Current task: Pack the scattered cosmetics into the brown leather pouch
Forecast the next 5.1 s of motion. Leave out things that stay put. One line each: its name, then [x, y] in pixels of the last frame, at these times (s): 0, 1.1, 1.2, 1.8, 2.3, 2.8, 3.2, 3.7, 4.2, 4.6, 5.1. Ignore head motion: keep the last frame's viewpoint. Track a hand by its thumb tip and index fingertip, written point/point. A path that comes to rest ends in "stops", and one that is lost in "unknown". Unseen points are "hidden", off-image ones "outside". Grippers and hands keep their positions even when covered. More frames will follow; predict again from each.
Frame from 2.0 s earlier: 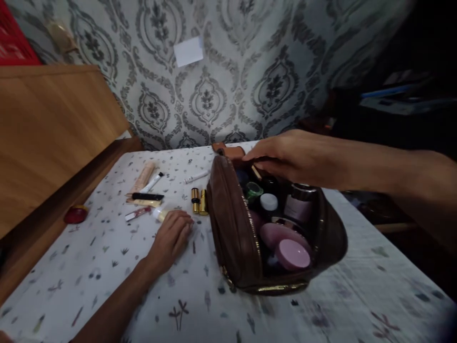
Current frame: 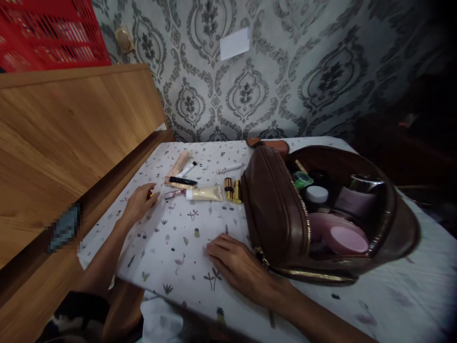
red jar with gold lid: [151, 194] [214, 239] [218, 236] [221, 235] [217, 236] hidden outside [401, 157] [340, 184] [302, 198] [299, 200]
left hand: [158, 192]/[155, 185] [206, 234]/[210, 213] [210, 220]/[213, 205] [213, 199]/[224, 203] [201, 186]/[223, 198] [305, 178]/[312, 175] [341, 200]/[337, 190] [321, 196]/[312, 189] [312, 190]/[300, 193] [305, 183]/[301, 180] [309, 187]/[307, 181]
right hand: [210, 255]/[209, 264] [206, 259]/[206, 231] [208, 256]/[208, 228] [210, 247]/[212, 224] [214, 250]/[200, 228] [414, 267]/[409, 191] outside [386, 175]/[384, 135] [343, 197]/[327, 172] [308, 210]/[301, 199] [315, 202]/[311, 203]

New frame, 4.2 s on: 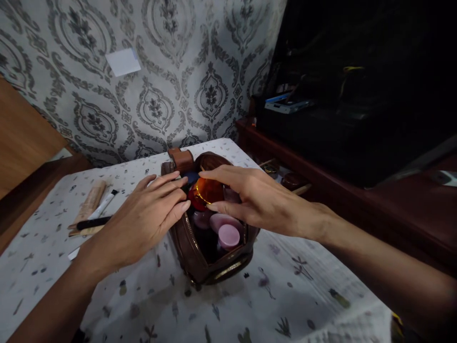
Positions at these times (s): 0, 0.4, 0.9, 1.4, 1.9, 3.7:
red jar with gold lid: [204, 194] [196, 208] [198, 208] [200, 212] stops
left hand: [189, 206]/[192, 204] [181, 202]/[188, 194] [186, 204]/[193, 192] [186, 206]/[197, 190] [129, 209]/[129, 194] [157, 205]/[158, 196]
right hand: [211, 203]/[197, 184] [201, 218]/[195, 210] [206, 207]/[205, 208] [236, 183]/[224, 186] [195, 308]/[187, 313] outside/[153, 334]

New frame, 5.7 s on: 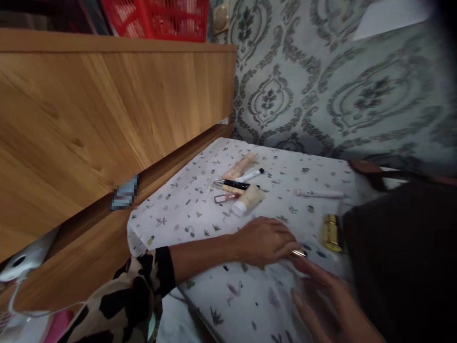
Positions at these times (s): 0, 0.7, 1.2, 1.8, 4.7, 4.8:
small gold bottle with black band: [298, 253] [309, 258] [318, 263] [317, 291] hidden hidden
left hand: [301, 251]/[290, 247] [306, 260]/[290, 256] [318, 269]/[303, 261] [315, 265]/[301, 258] unknown

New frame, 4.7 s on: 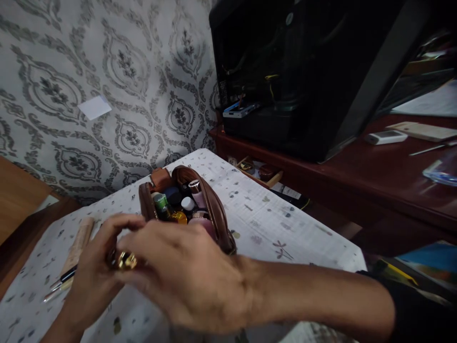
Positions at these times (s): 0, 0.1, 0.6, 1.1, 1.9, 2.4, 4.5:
small gold bottle with black band: [124, 260] [148, 214] [165, 171] [155, 188] hidden hidden hidden
left hand: [142, 236]/[143, 211] [153, 226]/[151, 198] [156, 220]/[168, 200] [154, 219]/[168, 201] [153, 214]/[168, 201] [153, 212]/[166, 200] [97, 275]/[82, 268]
right hand: [116, 291]/[111, 267] [144, 224]/[139, 209] [166, 169]/[164, 171] [159, 188]/[159, 191] [166, 214]/[180, 223] [187, 235]/[197, 235] unknown

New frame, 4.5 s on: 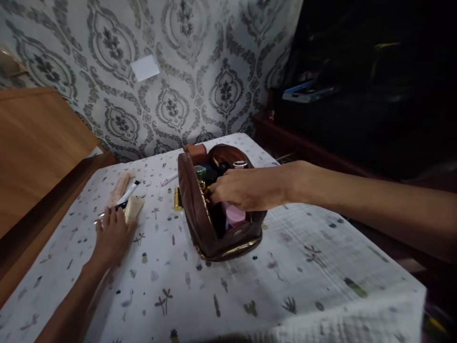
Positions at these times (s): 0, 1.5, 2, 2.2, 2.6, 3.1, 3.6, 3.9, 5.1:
black cosmetic tube: [119, 207] [119, 207] [119, 207] [119, 207] [122, 206] [121, 208] [124, 206] [129, 203] [145, 267]
cream tube with white cap: [133, 210] [150, 210] [156, 218] [148, 211] [145, 214] stops
left hand: [133, 218]/[121, 210] [145, 222]/[144, 208] [154, 225]/[154, 216] [145, 219]/[144, 210] [106, 207]/[108, 205] [111, 215]/[110, 215] [116, 215]/[114, 211] [119, 219]/[119, 210] unknown

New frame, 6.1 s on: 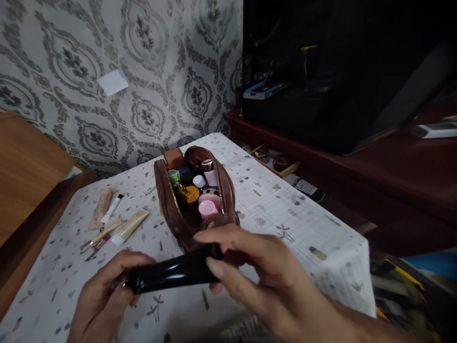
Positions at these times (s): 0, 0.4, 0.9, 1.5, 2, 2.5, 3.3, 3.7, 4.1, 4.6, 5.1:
black cosmetic tube: [171, 272] [250, 175] [188, 173] [174, 178] [175, 178] [171, 180] [172, 180] hidden hidden hidden hidden
left hand: [128, 272]/[146, 265] [164, 229]/[168, 209] [165, 233]/[175, 211] [166, 235]/[175, 210] [166, 237]/[175, 212] [166, 242]/[172, 212] [168, 243]/[172, 212] [166, 243]/[171, 213] [163, 244]/[159, 213] [108, 232]/[99, 223] [120, 247]/[109, 232]
right hand: [209, 262]/[191, 242] [286, 161]/[284, 139] [190, 172]/[180, 170] [180, 185]/[166, 175] [182, 182]/[170, 178] [178, 181]/[169, 183] [176, 185]/[169, 175] [176, 186]/[175, 189] [179, 187]/[178, 191] [162, 210]/[165, 224] [156, 298]/[160, 297]

